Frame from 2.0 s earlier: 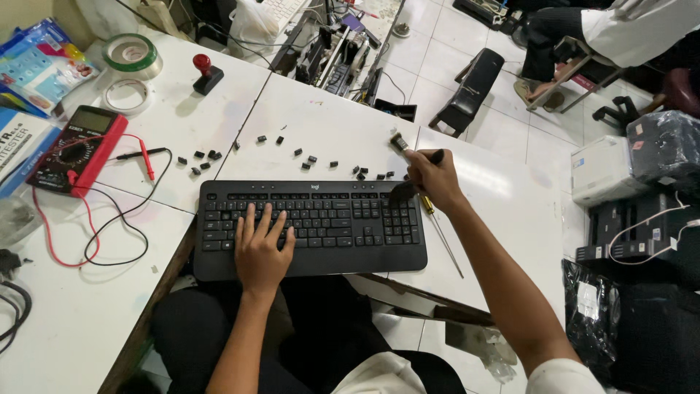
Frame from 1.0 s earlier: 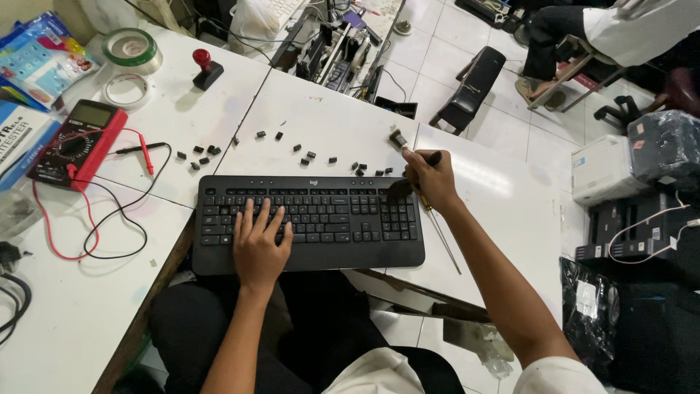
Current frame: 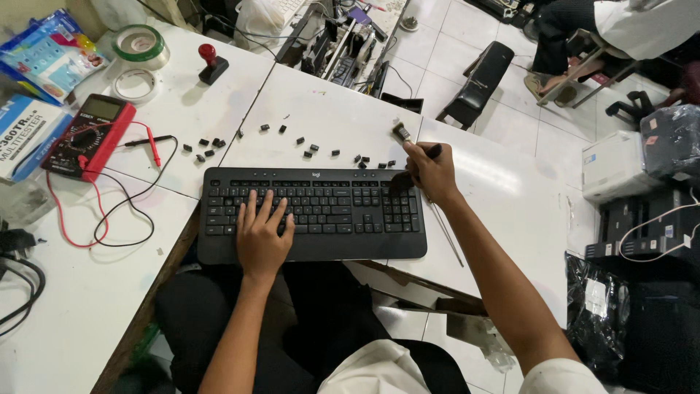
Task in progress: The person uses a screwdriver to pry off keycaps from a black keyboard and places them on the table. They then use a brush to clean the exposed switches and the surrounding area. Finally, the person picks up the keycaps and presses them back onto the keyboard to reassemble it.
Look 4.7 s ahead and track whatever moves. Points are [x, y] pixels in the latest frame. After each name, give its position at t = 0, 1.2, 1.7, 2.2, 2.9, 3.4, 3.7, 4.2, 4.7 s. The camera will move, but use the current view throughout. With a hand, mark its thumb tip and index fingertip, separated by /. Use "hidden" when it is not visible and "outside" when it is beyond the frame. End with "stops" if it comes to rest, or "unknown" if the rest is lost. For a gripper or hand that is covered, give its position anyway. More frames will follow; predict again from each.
wide black-handled paintbrush: [417, 169] [415, 168] [411, 171] [411, 169] [387, 155] [350, 181] [344, 181] [215, 193] [281, 178]
right hand: [406, 139]/[416, 167] [409, 139]/[419, 165] [401, 141]/[410, 171] [400, 139]/[410, 170] [370, 133]/[385, 158] [304, 188]/[326, 197] [302, 192]/[321, 199] [188, 193]/[219, 212] [275, 146]/[298, 183]

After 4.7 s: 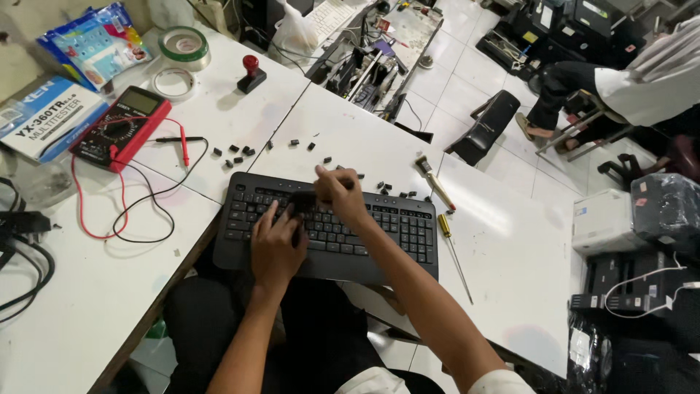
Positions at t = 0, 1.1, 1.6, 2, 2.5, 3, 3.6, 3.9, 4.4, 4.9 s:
wide black-handled paintbrush: [318, 195] [519, 235] [502, 231] [475, 237] [484, 222] stops
small black keycap: [450, 211] [450, 211] [450, 211] [450, 211] [450, 211] [451, 215] [428, 221] stops
left hand: [300, 227]/[302, 216] [300, 230]/[303, 217] [413, 263]/[415, 229] [412, 269]/[406, 234] [406, 275]/[401, 237] stops
right hand: [314, 163]/[330, 201] [556, 230]/[548, 231] [515, 249]/[515, 251] [483, 250]/[474, 252] [460, 221]/[461, 208] [448, 217]/[452, 209] [427, 225]/[428, 219] [426, 223]/[429, 221] [429, 221]/[430, 221] [432, 220]/[431, 220]

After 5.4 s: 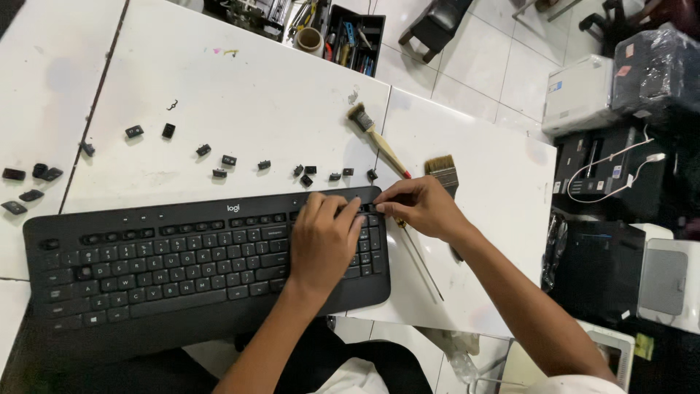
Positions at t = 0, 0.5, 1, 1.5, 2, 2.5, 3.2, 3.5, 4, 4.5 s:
left hand: [362, 214]/[359, 201] [365, 205]/[364, 206] [371, 203]/[367, 203] [363, 203]/[362, 204] [364, 204]/[362, 204] [363, 206]/[363, 206] [358, 197]/[362, 199] [359, 193]/[362, 202] [358, 195]/[361, 204] [312, 237]/[318, 227]
right hand: [376, 211]/[376, 203] [380, 212]/[374, 202] [379, 210]/[374, 199] [378, 207]/[374, 198] [377, 209]/[374, 203] [371, 211]/[371, 201] [376, 212]/[370, 202] [378, 211]/[371, 204] [375, 209]/[366, 209] [389, 191]/[386, 182]

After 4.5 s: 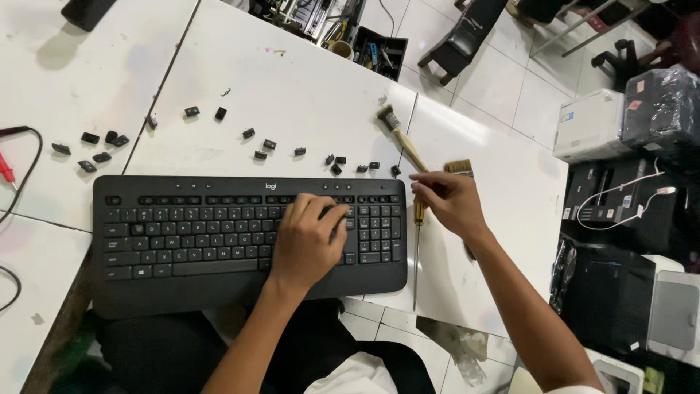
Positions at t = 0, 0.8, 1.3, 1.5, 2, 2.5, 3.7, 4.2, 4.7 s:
small black keycap: [395, 170] [388, 195] [381, 200] [380, 200] [382, 198] [385, 198] [382, 199] [384, 198] [387, 195]
left hand: [342, 219]/[347, 211] [333, 232]/[341, 227] stops
right hand: [413, 187]/[411, 179] [395, 199]/[387, 190] [387, 202]/[379, 196] [389, 201]/[381, 195] [386, 207]/[379, 195] [391, 204]/[384, 194] [385, 201]/[381, 203] [386, 200]/[388, 197] [409, 192]/[389, 189]

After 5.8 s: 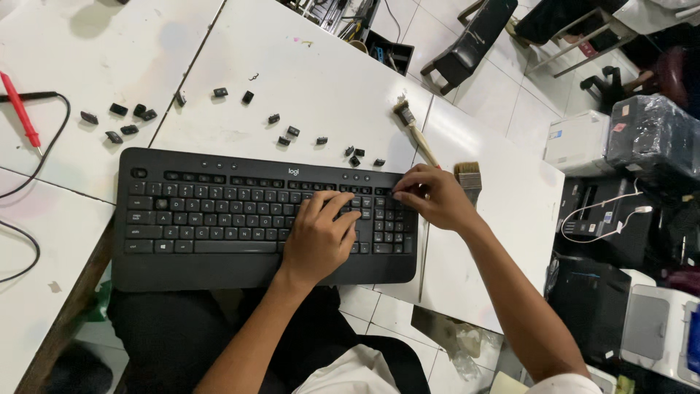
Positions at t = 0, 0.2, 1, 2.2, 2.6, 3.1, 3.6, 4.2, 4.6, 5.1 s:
small black keycap: [378, 162] [378, 162] [378, 162] [378, 162] [378, 162] [377, 161] [379, 193] [380, 194] [377, 194] [380, 189]
right hand: [399, 196]/[396, 189] [396, 189]/[392, 183] [393, 197]/[389, 190] [390, 196]/[388, 196] [392, 193]/[393, 193] [380, 161]/[376, 151] [385, 195]/[378, 189] stops

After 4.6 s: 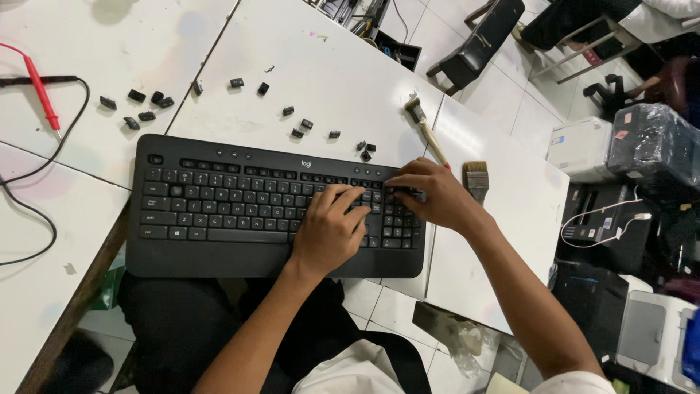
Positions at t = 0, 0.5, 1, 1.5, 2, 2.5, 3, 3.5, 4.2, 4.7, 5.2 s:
left hand: [361, 215]/[367, 211] [361, 216]/[367, 211] [362, 215]/[368, 211] [361, 216]/[367, 211] [361, 215]/[367, 212] [362, 215]/[368, 210] [362, 215]/[368, 211] [362, 216]/[368, 210] [391, 209]/[387, 183] [391, 211]/[395, 188] [390, 211]/[392, 190]
right hand: [397, 194]/[389, 185] [397, 189]/[390, 182] [401, 195]/[396, 186] [394, 191]/[395, 183] [392, 194]/[394, 184] [391, 193]/[393, 183] [390, 193]/[392, 182] [392, 191]/[393, 183] [391, 188]/[391, 180] [453, 141]/[432, 145] [437, 149]/[423, 155]

